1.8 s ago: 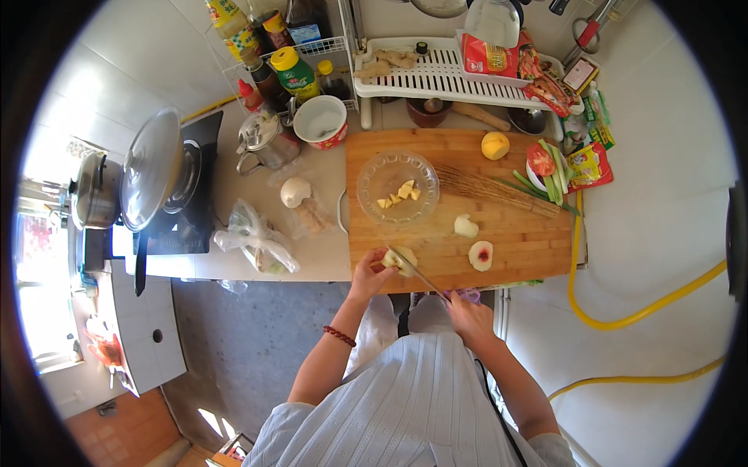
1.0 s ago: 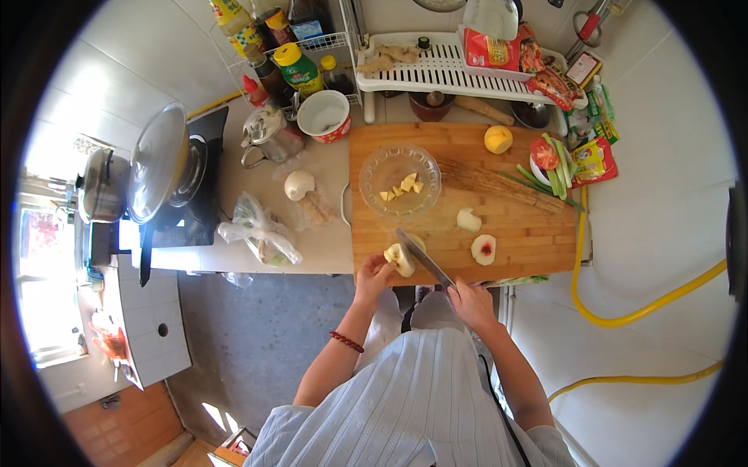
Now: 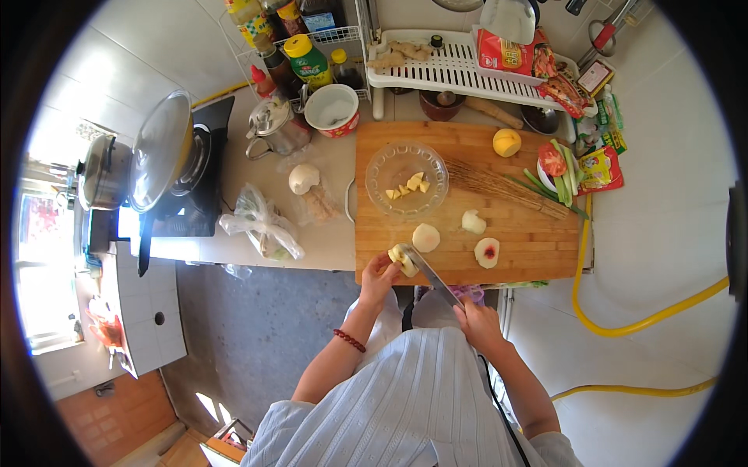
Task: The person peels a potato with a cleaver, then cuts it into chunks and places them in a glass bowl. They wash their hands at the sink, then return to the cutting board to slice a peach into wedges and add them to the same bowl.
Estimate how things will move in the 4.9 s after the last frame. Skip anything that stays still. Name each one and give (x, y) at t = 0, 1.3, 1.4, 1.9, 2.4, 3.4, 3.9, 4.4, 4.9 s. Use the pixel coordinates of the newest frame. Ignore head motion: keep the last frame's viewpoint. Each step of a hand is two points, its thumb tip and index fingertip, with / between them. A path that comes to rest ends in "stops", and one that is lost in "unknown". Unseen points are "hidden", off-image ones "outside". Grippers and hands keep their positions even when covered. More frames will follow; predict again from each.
steel cleaver: (429, 273) (422, 258) (422, 258) (430, 260) (427, 259) (407, 257) (413, 250) (424, 254) (414, 267)
peeled peach with red pit: (403, 259) (390, 268) (390, 268) (379, 253) (387, 252) (386, 255) (368, 259) (381, 260) (380, 255)
left hand: (396, 262)/(393, 254) (380, 269)/(381, 261) (385, 270)/(384, 262) (378, 261)/(373, 255) (389, 260)/(377, 252) (394, 260)/(385, 253) (370, 263)/(367, 257) (377, 262)/(372, 252) (377, 253)/(372, 248)
right hand: (456, 309)/(462, 305) (443, 293)/(449, 291) (443, 293)/(451, 291) (451, 296)/(456, 293) (450, 298)/(456, 298) (427, 289)/(437, 285) (431, 283)/(440, 281) (443, 289)/(454, 290) (439, 300)/(447, 294)

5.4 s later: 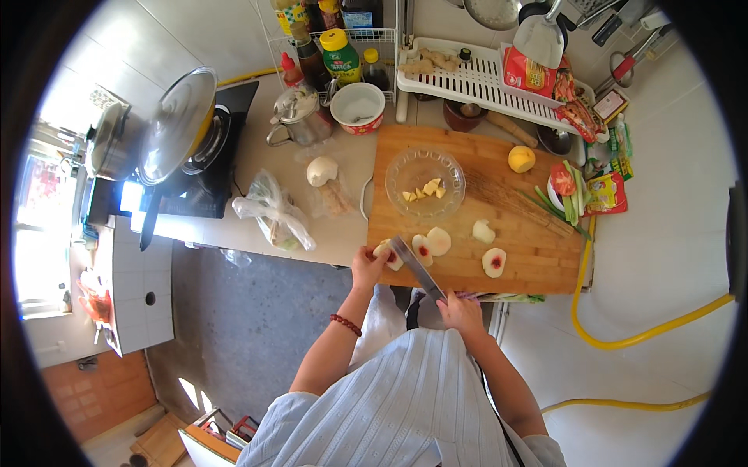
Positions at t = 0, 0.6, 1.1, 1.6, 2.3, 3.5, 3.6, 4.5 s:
steel cleaver: (417, 269) (410, 259) (415, 259) (421, 266) (440, 286) (482, 262) (485, 262) (463, 244)
peeled peach with red pit: (388, 255) (388, 256) (389, 255) (375, 210) (388, 218) stops
pale yellow peach wedge: hidden hidden hidden (405, 247) (405, 262) (428, 221) (429, 221) (433, 205)
left hand: (386, 251)/(379, 252) (385, 249)/(380, 247) (388, 251)/(386, 247) (373, 212)/(375, 211) (399, 268)/(403, 252) (430, 236)/(417, 221) (430, 235)/(418, 220) (421, 215)/(428, 212)
right hand: (438, 302)/(446, 294) (430, 290)/(439, 288) (430, 291)/(441, 293) (456, 293)/(455, 286) (471, 293)/(469, 289) (488, 298)/(488, 301) (488, 297)/(488, 301) (489, 276)/(491, 269)

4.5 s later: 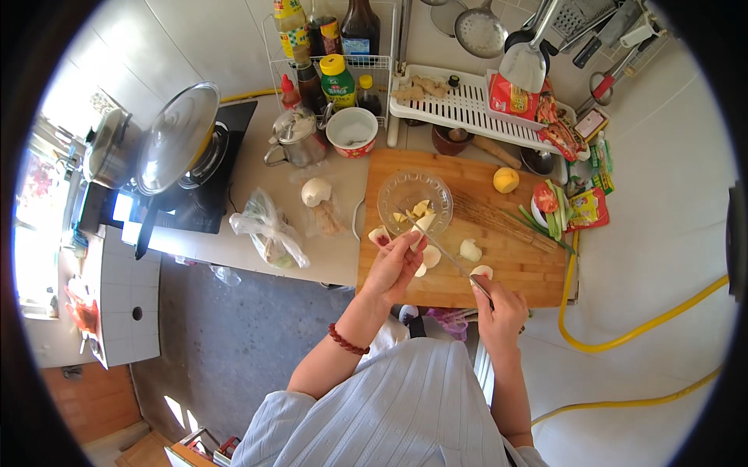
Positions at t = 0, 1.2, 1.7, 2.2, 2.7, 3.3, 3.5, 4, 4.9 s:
steel cleaver: (452, 259) (444, 243) (474, 225) (465, 239) (475, 249) (448, 252) (453, 269) (449, 255) (447, 237)
red-tinged peach wedge: (403, 265) (403, 265) (403, 265) (403, 265) (394, 264) (406, 236) (408, 227) (411, 219) (398, 210)
left hand: (412, 233)/(418, 230) (409, 221)/(415, 220) (423, 439)/(469, 400) (425, 299)/(424, 285) (395, 271)/(392, 262) (406, 245)/(406, 234) (407, 239)/(401, 224) (413, 228)/(408, 217) (397, 212)/(397, 201)
right hand: (478, 288)/(480, 282) (466, 266)/(467, 264) (484, 265)/(485, 267) (480, 279)/(483, 276) (488, 289)/(489, 288) (477, 292)/(478, 287) (472, 291)/(473, 284) (473, 284)/(473, 277) (477, 271)/(477, 261)

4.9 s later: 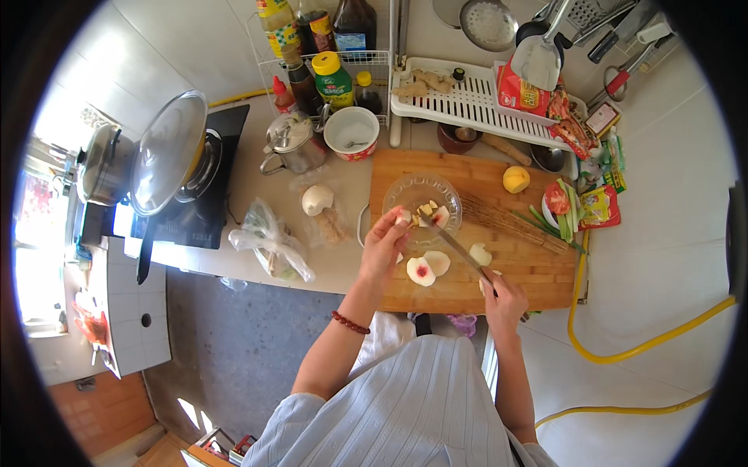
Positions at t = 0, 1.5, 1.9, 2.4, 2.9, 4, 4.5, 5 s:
steel cleaver: (456, 245) (498, 281) (477, 282) (445, 298) (439, 296) (427, 296) (420, 293) (430, 290)
peach slice with red center: (421, 271) (419, 287) (418, 275) (413, 279) (411, 280) (400, 278) stops
left hand: (403, 222)/(402, 208) (410, 283)/(414, 276) (414, 278)/(413, 273) (411, 284)/(410, 281) (409, 283)/(398, 278) (401, 280)/(388, 278) (399, 283)/(390, 280) (389, 285)/(384, 279)
right hand: (487, 280)/(487, 271) (504, 323)/(508, 319) (487, 326)/(488, 323) (471, 332)/(472, 326) (463, 327)/(469, 323) (453, 327)/(459, 322) (443, 322)/(450, 319) (452, 323)/(460, 321)

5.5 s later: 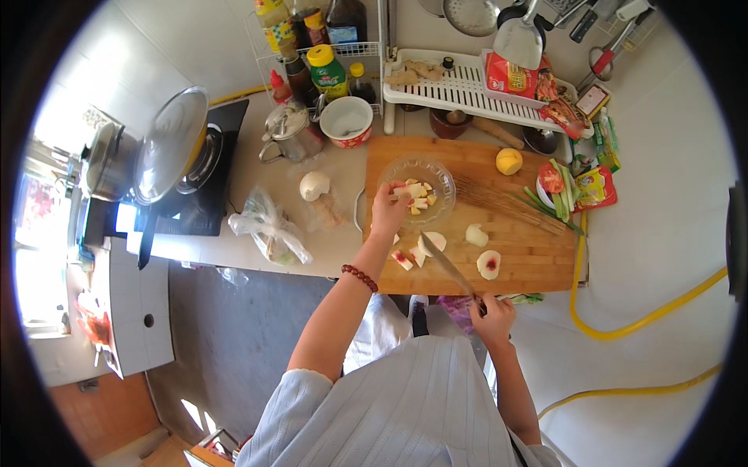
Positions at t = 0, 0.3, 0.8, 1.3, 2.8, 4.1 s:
steel cleaver: (448, 265) (451, 284) (471, 279) (465, 278) (443, 284) (440, 282)
left hand: (410, 196)/(403, 187) (407, 231)/(406, 223) (425, 266)/(414, 245) (422, 263)/(413, 249) (412, 270)/(407, 266) (385, 263)/(398, 255)
right hand: (477, 305)/(481, 300) (487, 311)/(488, 304) (492, 317)/(496, 309) (488, 316)/(491, 309) (462, 316)/(471, 321) (461, 314)/(468, 318)

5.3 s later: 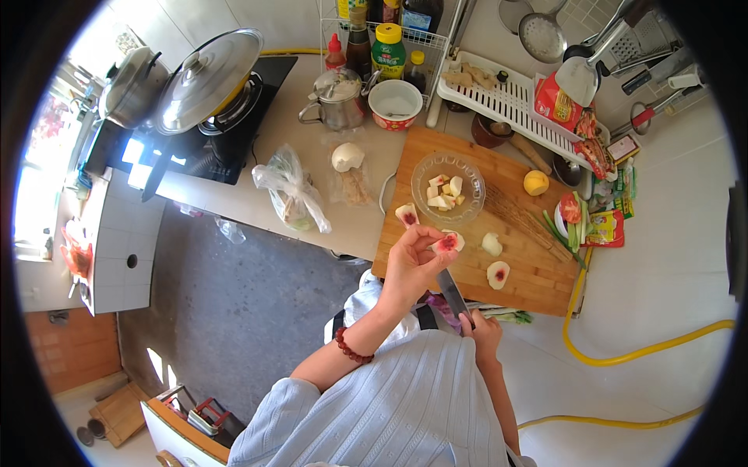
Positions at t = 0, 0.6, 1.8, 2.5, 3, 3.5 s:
steel cleaver: (450, 290) (449, 289) (449, 289) (457, 288) (485, 290) (498, 305)
peach slice with red center: (445, 244) (446, 244) (446, 240) (399, 251) hidden hidden
left hand: (451, 253)/(444, 236) (442, 242)/(448, 232) (441, 238)/(448, 232) (395, 251)/(397, 249) (431, 264)/(428, 252) (434, 260)/(432, 248)
right hand: (462, 316)/(472, 324) (460, 315)/(470, 323) (459, 314)/(469, 322) (484, 325)/(485, 319) (488, 331)/(493, 327) (490, 343)/(496, 341)

